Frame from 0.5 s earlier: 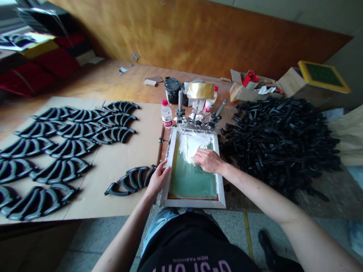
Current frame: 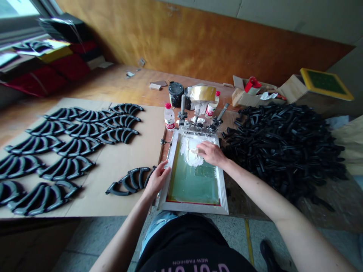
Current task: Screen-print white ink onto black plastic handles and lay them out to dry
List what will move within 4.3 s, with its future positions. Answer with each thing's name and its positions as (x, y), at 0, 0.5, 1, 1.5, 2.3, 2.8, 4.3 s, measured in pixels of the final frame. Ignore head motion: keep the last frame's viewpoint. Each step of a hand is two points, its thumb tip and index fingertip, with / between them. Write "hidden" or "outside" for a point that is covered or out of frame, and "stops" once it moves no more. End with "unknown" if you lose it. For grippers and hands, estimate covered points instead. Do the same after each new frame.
hinged screen-printing frame: (194, 171) (212, 140) (225, 129) stops
small wooden squeegee: (199, 150) (201, 121) stops
curved black plastic handle: (115, 189) (115, 189) (115, 189) (115, 189) (104, 175) stops
curved black plastic handle: hidden (199, 158) (175, 173) (103, 207) (93, 180) stops
nested bunch of black handles: (134, 180) (134, 180) (134, 180) (117, 184) (94, 168) (93, 168) (85, 167)
left hand: (171, 167)/(169, 162) (161, 130)/(170, 128) (176, 173)/(181, 178) (107, 202)/(116, 210) (108, 184)/(107, 183) (109, 181)/(107, 185) (131, 178)/(123, 174)
right hand: (198, 153)/(194, 149) (220, 143)/(219, 142) (183, 177)/(180, 174) (141, 185)/(141, 180) (128, 181)/(128, 173) (125, 176)/(130, 171) (134, 175)/(131, 171)

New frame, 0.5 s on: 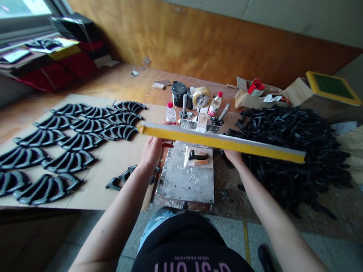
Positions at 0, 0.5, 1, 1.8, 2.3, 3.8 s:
hinged screen-printing frame: (213, 141) (226, 130) stops
curved black plastic handle: (113, 184) (113, 184) (113, 184) (105, 169) stops
curved black plastic handle: (197, 156) (173, 171) (103, 201) (95, 174) stops
nested bunch of black handles: (129, 176) (129, 176) (116, 178) (96, 162) (95, 162) (86, 161)
left hand: (160, 127)/(170, 126) (174, 171)/(179, 176) (107, 196)/(115, 204) (109, 179)/(108, 178) (109, 176)/(108, 180) (131, 175)/(124, 170)
right hand: (220, 144)/(219, 142) (181, 175)/(179, 172) (140, 181)/(140, 177) (128, 177)/(128, 169) (125, 172)/(131, 167) (134, 171)/(131, 167)

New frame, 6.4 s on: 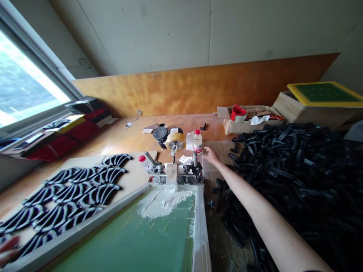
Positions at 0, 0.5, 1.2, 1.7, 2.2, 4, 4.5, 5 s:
red-capped bottle of yellowish solvent: (198, 142) (199, 143) (201, 174) (197, 188) (201, 188) (203, 173) (200, 146) (196, 147)
right hand: (203, 157)/(203, 151) (194, 144)/(200, 140) (199, 185)/(199, 166) (196, 196)/(192, 184) (199, 194)/(194, 185) (200, 184)/(201, 167) (196, 149)/(201, 142) (204, 147)/(208, 141)

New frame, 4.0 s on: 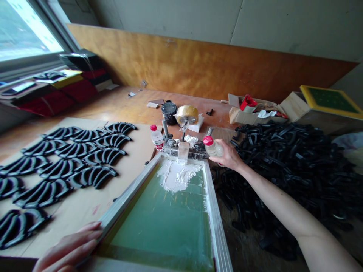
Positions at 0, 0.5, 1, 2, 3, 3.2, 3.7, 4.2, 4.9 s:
hinged screen-printing frame: hidden hidden (170, 206) (168, 215) (170, 209) stops
small wooden squeegee: (183, 152) (183, 152) (183, 152) (194, 165) (186, 172) (184, 165) (181, 165) (183, 168) (185, 169)
red-capped bottle of yellowish solvent: (214, 149) (209, 128) (203, 128) stops
right hand: (210, 157)/(213, 143) (205, 129)/(210, 124) (212, 129)/(216, 124) (192, 170)/(194, 167) (183, 176)/(181, 175) (182, 170)/(181, 169) (179, 168)/(178, 167) (183, 170)/(178, 171) (185, 170)/(179, 172)

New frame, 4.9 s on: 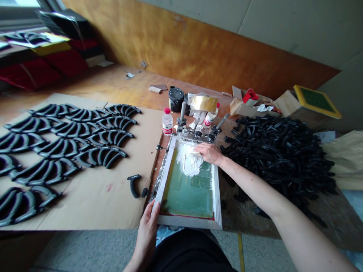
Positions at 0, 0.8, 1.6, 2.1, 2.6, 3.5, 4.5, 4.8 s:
small wooden squeegee: (197, 152) (191, 151) (190, 152) (207, 156) (205, 159) (203, 152) (201, 152) (210, 160)
right hand: (199, 152)/(194, 153) (194, 152)/(188, 152) (194, 149)/(187, 152) (212, 157)/(205, 158) (209, 161)/(204, 161) (207, 156)/(201, 155) (206, 153)/(197, 151) (214, 160)/(206, 159)

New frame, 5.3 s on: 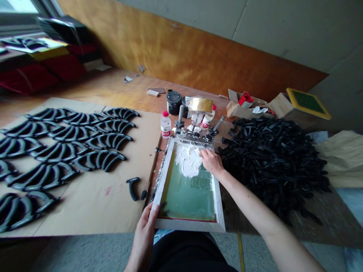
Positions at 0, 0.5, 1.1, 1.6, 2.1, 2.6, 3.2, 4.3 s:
small wooden squeegee: (202, 155) (198, 154) (193, 154) (192, 159) (184, 149) (198, 154) (196, 154) (203, 154)
right hand: (204, 157)/(201, 155) (199, 155)/(195, 153) (197, 157)/(194, 157) (196, 160)/(192, 159) (188, 151)/(183, 151) (198, 155)/(195, 156) (199, 158)/(195, 158) (209, 155)/(202, 153)

